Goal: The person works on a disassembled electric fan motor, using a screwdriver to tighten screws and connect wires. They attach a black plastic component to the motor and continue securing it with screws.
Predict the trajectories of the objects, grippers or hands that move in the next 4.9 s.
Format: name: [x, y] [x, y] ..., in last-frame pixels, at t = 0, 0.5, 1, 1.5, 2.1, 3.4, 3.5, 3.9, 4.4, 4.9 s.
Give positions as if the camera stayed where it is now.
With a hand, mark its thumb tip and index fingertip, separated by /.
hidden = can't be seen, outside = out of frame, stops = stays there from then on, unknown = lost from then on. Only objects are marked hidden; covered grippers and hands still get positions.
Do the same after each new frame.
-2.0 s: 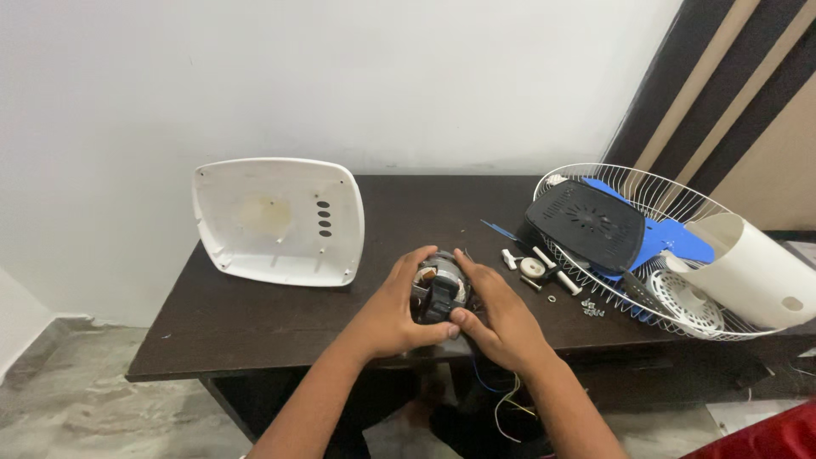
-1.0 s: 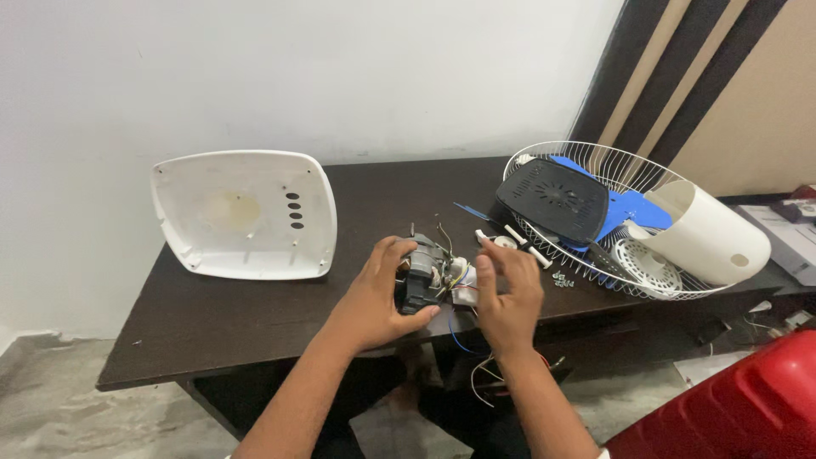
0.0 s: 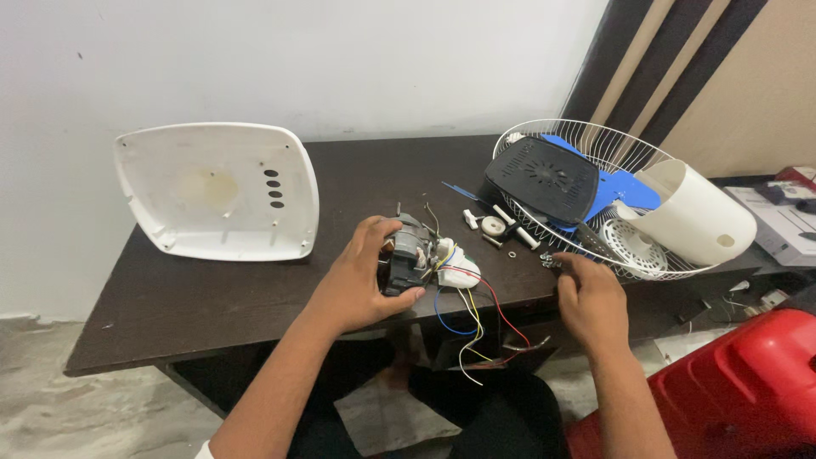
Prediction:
right hand: [568, 273]/[558, 256] [567, 275]/[557, 256] [566, 272]/[555, 254] [569, 269]/[560, 253] [573, 268]/[558, 252] [587, 276]/[589, 266] [585, 273]/[588, 264] [574, 265]/[588, 264] [582, 274]/[588, 270] [584, 272]/[588, 272]

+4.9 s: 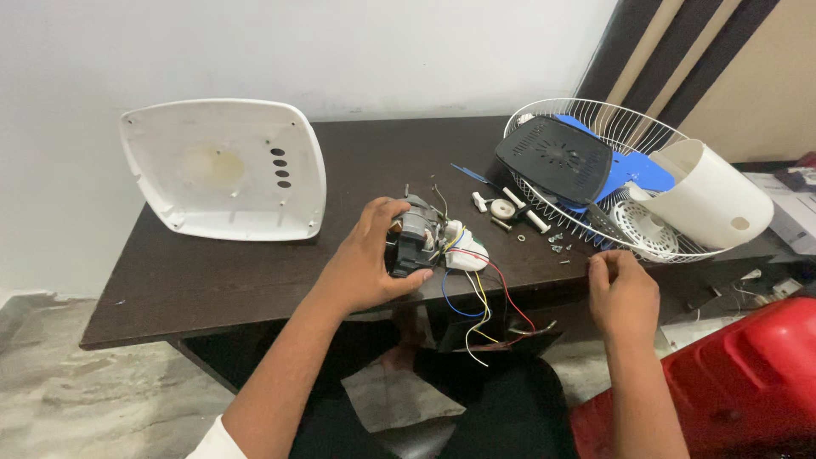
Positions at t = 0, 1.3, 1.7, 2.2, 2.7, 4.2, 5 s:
small metal screw: [564, 261] [566, 262] [581, 264] [451, 263] [437, 247] stops
right hand: [597, 257]/[601, 257] [580, 262]/[576, 262] [588, 262]/[591, 262] [463, 270]/[460, 264] [440, 252]/[438, 247] stops

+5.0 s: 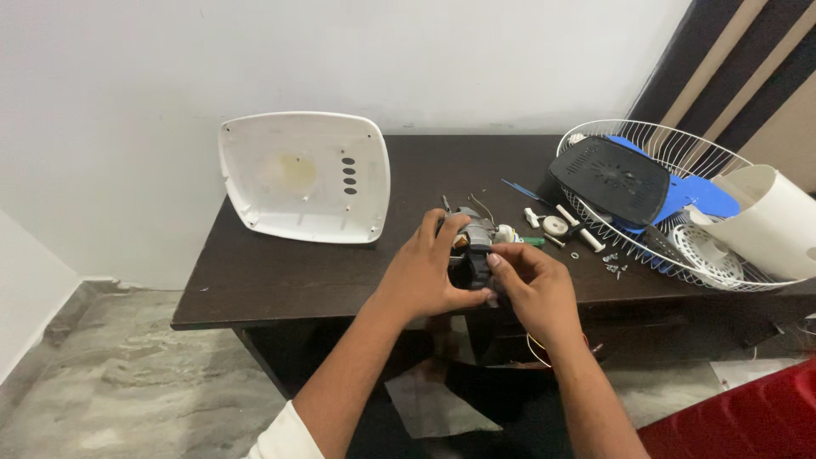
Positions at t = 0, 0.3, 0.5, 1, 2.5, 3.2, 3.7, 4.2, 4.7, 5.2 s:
green-handled screwdriver: [529, 241] [529, 241] [529, 241] [530, 240] [507, 301] [507, 304] [507, 304] [504, 300] [507, 301] [511, 305]
right hand: [495, 260]/[493, 255] [494, 254]/[490, 254] [500, 254]/[488, 252] [541, 243]/[528, 226] [511, 315]/[522, 298] [510, 316]/[520, 296] [511, 318]/[523, 298] [505, 317]/[516, 300] [509, 314]/[521, 295] [502, 302]/[524, 301]

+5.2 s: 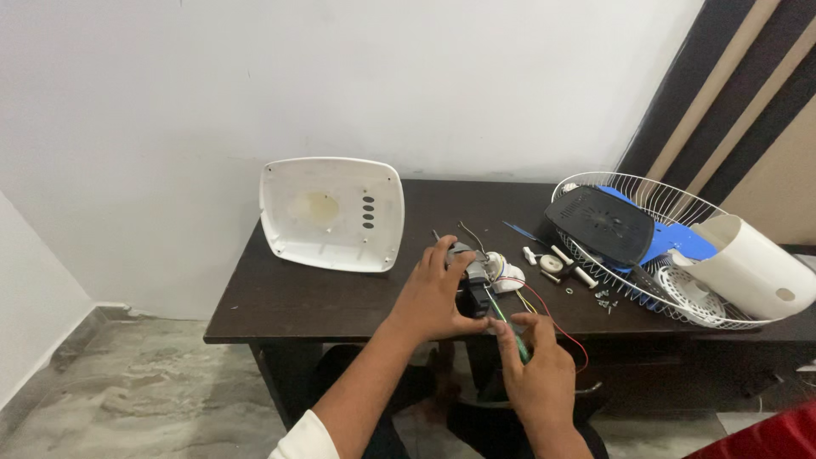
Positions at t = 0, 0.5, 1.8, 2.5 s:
right hand: [501, 326]/[521, 327] [510, 320]/[517, 308] [509, 326]/[522, 320] [512, 319]/[519, 320]

